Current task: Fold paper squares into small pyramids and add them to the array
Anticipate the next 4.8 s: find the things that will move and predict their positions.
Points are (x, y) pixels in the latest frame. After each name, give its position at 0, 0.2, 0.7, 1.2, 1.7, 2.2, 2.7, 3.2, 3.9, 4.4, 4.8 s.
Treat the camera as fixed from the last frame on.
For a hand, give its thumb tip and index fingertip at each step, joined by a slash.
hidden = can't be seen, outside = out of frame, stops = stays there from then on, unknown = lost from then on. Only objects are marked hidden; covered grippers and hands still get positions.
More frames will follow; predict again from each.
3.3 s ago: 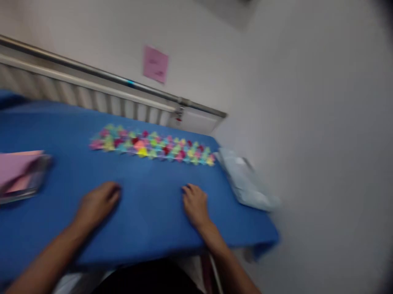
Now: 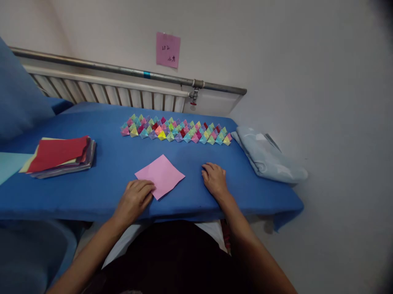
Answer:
pink paper square: (160, 176) (160, 178) (171, 188) (174, 187) stops
left hand: (152, 191)/(156, 188) (156, 193)/(160, 193) (151, 200)/(160, 190) (151, 199)/(160, 194) (157, 185)/(156, 175) (158, 184)/(156, 174) (158, 184)/(156, 174) (159, 202)/(174, 194) (171, 200)/(175, 193) (173, 194)/(174, 192) (175, 197)/(179, 195)
right hand: (204, 170)/(200, 166) (184, 189)/(181, 178) (191, 196)/(183, 194) (191, 197)/(185, 194) (190, 189)/(191, 177) (190, 191)/(186, 193) (191, 193)/(188, 196) (189, 193)/(187, 195) (187, 199)/(185, 193) (193, 197)/(188, 195) (187, 201)/(182, 196)

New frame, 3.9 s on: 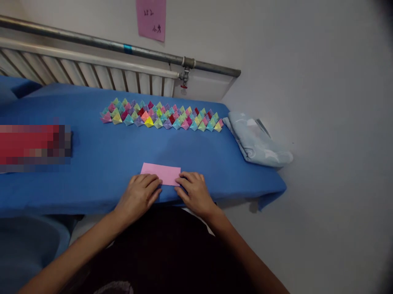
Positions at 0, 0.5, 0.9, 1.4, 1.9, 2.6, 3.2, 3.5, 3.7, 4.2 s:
pink paper square: (161, 174) (162, 173) (160, 174) (155, 177) (154, 174) (155, 174) (155, 173) (156, 173) (155, 174) (154, 183)
left hand: (159, 188)/(163, 181) (161, 182)/(162, 180) (163, 185)/(167, 183) (153, 190)/(158, 187) (158, 185)/(156, 185) (155, 180)/(151, 182) (153, 183)/(162, 178) (146, 186)/(162, 179) (142, 188)/(157, 180) (151, 199)/(156, 189)
right hand: (176, 186)/(174, 181) (182, 184)/(176, 182) (174, 189)/(170, 184) (173, 189)/(168, 186) (175, 183)/(174, 186) (174, 182)/(176, 186) (175, 182)/(173, 184) (175, 182)/(171, 181) (175, 183)/(170, 180) (173, 197)/(167, 193)

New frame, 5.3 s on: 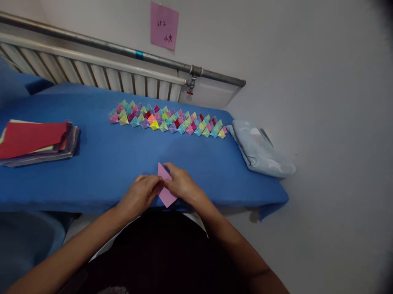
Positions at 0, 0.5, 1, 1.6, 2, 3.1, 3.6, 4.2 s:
pink paper square: (166, 187) (167, 187) (167, 181) (166, 181) (166, 180) (163, 189) (162, 181) (160, 206)
left hand: (161, 184)/(164, 184) (161, 199)/(166, 192) (162, 191)/(162, 189) (162, 185)/(157, 188) (160, 184)/(160, 182) (158, 196)/(152, 207) (150, 188)/(150, 194) (149, 200)/(147, 206)
right hand: (166, 180)/(162, 164) (177, 203)/(172, 194) (181, 192)/(178, 193) (180, 188)/(181, 194) (181, 188)/(180, 191) (180, 201)/(174, 199) (183, 200)/(180, 192) (164, 175)/(164, 160)

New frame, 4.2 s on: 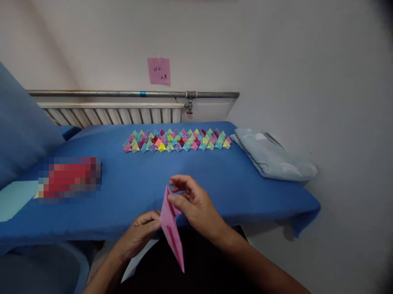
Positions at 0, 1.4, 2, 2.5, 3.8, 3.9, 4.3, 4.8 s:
pink paper square: (171, 226) (180, 231) (184, 229) (179, 219) (174, 223) (175, 223) (175, 219) (175, 218)
left hand: (161, 221)/(160, 229) (162, 227)/(162, 233) (168, 222)/(168, 230) (171, 200)/(174, 212) (172, 203)/(170, 211) (173, 203)/(170, 212) (174, 207)/(165, 216) (172, 201)/(167, 213)
right hand: (170, 195)/(169, 181) (183, 207)/(178, 186) (180, 221)/(177, 210) (180, 209)/(174, 210) (182, 211)/(180, 203) (177, 214)/(180, 214) (177, 214)/(179, 214) (176, 220)/(175, 217)

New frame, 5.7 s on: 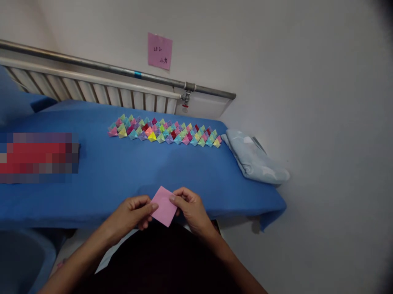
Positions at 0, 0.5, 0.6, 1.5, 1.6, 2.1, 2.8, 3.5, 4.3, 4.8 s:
pink paper square: (164, 206) (172, 211) (168, 204) (170, 200) (168, 200) (163, 194) stops
left hand: (160, 203)/(149, 214) (167, 210)/(151, 218) unknown
right hand: (171, 196)/(172, 199) (168, 200)/(170, 202) (169, 199)/(171, 202) (174, 195)/(172, 187) (174, 193)/(170, 183) (169, 189)/(165, 189) (168, 205)/(166, 196) (170, 197)/(167, 195) (173, 191)/(173, 196) (174, 191)/(174, 195)

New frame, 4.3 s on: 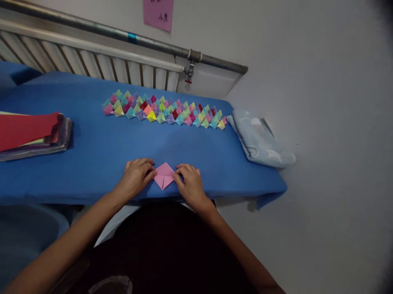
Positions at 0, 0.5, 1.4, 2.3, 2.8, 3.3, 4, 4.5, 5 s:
left hand: (156, 170)/(154, 173) (155, 169)/(153, 173) (156, 173)/(166, 174) (154, 179)/(159, 176) (154, 177)/(158, 175) (154, 177)/(156, 176) (159, 170)/(154, 173) stops
right hand: (174, 173)/(174, 177) (175, 172)/(175, 177) (179, 174)/(177, 176) (168, 176)/(164, 176) (164, 177)/(162, 177) (165, 175)/(162, 175) (165, 171)/(165, 175) (166, 174)/(161, 171) (164, 178)/(161, 170)

